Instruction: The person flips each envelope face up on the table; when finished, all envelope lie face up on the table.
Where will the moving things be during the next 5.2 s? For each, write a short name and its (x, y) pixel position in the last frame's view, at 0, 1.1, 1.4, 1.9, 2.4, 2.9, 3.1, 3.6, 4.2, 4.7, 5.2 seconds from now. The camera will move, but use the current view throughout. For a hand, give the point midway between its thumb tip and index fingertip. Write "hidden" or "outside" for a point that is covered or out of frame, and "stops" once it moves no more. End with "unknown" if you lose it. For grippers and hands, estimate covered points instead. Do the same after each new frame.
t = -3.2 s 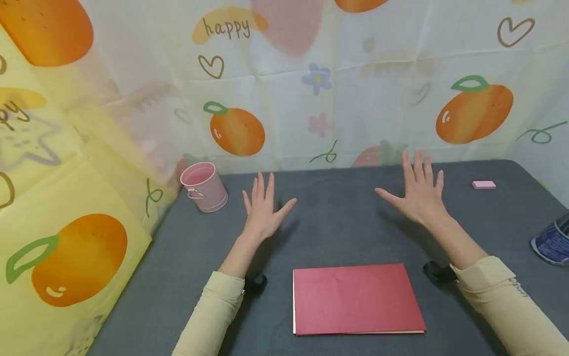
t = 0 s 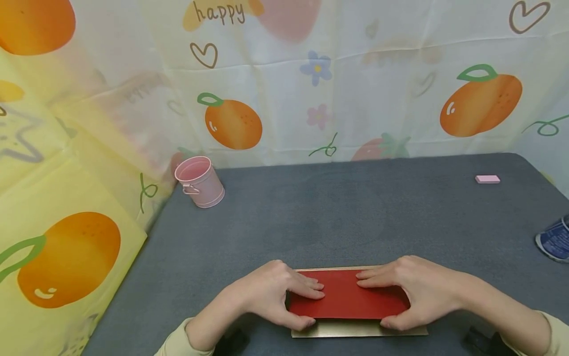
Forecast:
bright red envelope: (351, 295) (344, 264) (341, 246) (339, 199) (348, 187) (320, 199) (309, 197) (286, 180) (269, 182) stops
left hand: (314, 307) (299, 263) (295, 242) (313, 233) (308, 231) (266, 209) (256, 198) (238, 191) (230, 193) (234, 197) (235, 199)
right hand: (360, 299) (358, 266) (358, 253) (350, 217) (350, 200) (362, 185) (350, 187) (319, 179) (297, 182) stops

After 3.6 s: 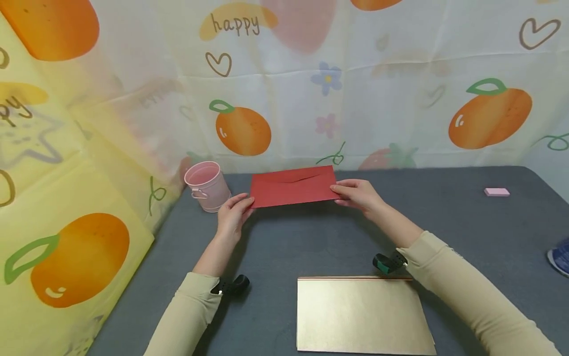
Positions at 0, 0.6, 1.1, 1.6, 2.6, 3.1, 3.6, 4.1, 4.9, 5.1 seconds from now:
bright red envelope: (294, 187) (277, 188) stops
gold envelope: (363, 314) (363, 314) (363, 314) (363, 314) (363, 314) (370, 308) (372, 312) (370, 308) (361, 261) (356, 250)
left hand: (246, 196) (237, 198) (241, 202) (243, 204) (317, 260) (326, 318) (324, 321) (323, 318) (309, 263) (305, 248)
right hand: (327, 187) (304, 188) (302, 190) (302, 191) (333, 243) (356, 315) (365, 322) (365, 317) (376, 265) (376, 254)

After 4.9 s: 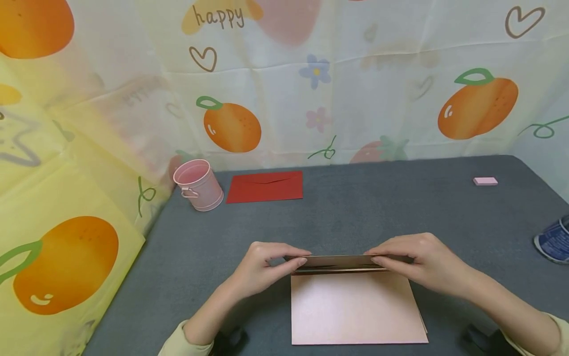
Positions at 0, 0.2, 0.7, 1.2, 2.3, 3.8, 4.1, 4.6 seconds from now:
gold envelope: (342, 262) (339, 251) (344, 227) (337, 242) (342, 222) (346, 181) stops
left hand: (300, 260) (297, 245) (301, 234) (303, 230) (284, 221) (306, 192) (308, 193) (311, 198)
right hand: (367, 259) (367, 249) (369, 223) (355, 238) (381, 204) (377, 180) stops

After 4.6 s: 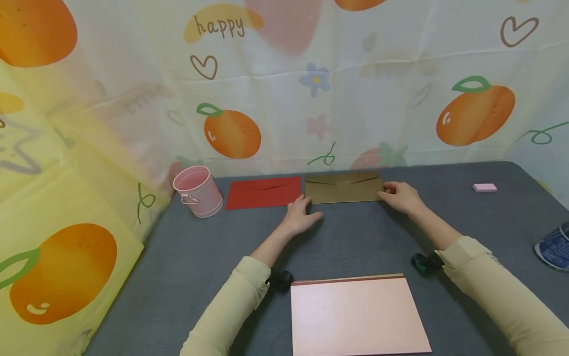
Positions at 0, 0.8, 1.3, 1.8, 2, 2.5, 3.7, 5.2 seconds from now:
pale pink envelope: (357, 316) (357, 316) (358, 316) (358, 318) (357, 317) (356, 310) (346, 242) (339, 293)
left hand: (311, 204) (336, 256) (339, 314) (333, 321) (331, 322) (329, 318) (291, 233) (317, 243)
right hand: (375, 189) (364, 221) (356, 292) (362, 319) (361, 318) (362, 313) (373, 243) (349, 258)

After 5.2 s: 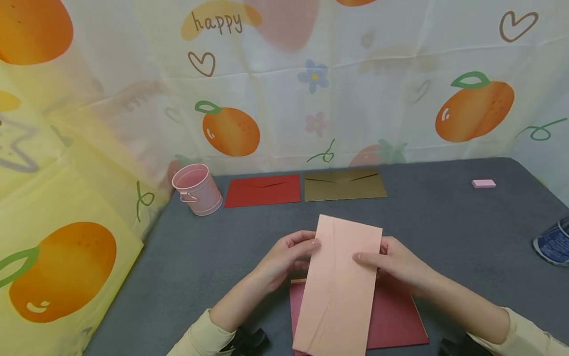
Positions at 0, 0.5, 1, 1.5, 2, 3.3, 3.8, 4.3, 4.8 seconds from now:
pale pink envelope: (339, 290) (362, 223) (364, 210) (388, 201) (412, 188) (439, 177) stops
left hand: (316, 240) (311, 246) (311, 233) (340, 212) (363, 190) (408, 191) (405, 190) (394, 188) (382, 215)
right hand: (348, 254) (384, 212) (395, 211) (420, 202) (443, 188) (468, 182) (466, 186) (464, 187) (457, 190)

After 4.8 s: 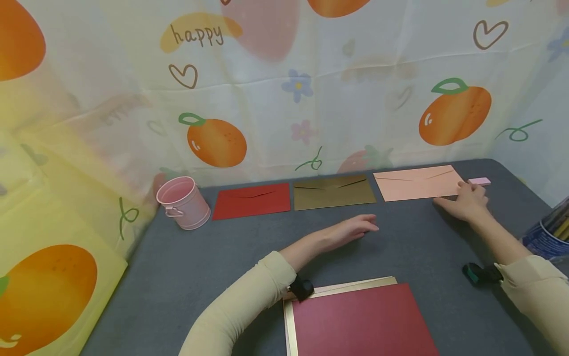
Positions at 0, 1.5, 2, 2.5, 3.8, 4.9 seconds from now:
dark red envelope: (363, 323) (348, 333) (344, 312) (341, 282) (319, 318) (318, 234)
left hand: (371, 221) (315, 343) (300, 323) (284, 287) (314, 259) (265, 246)
right hand: (442, 192) (359, 337) (364, 313) (375, 280) (320, 293) (343, 221)

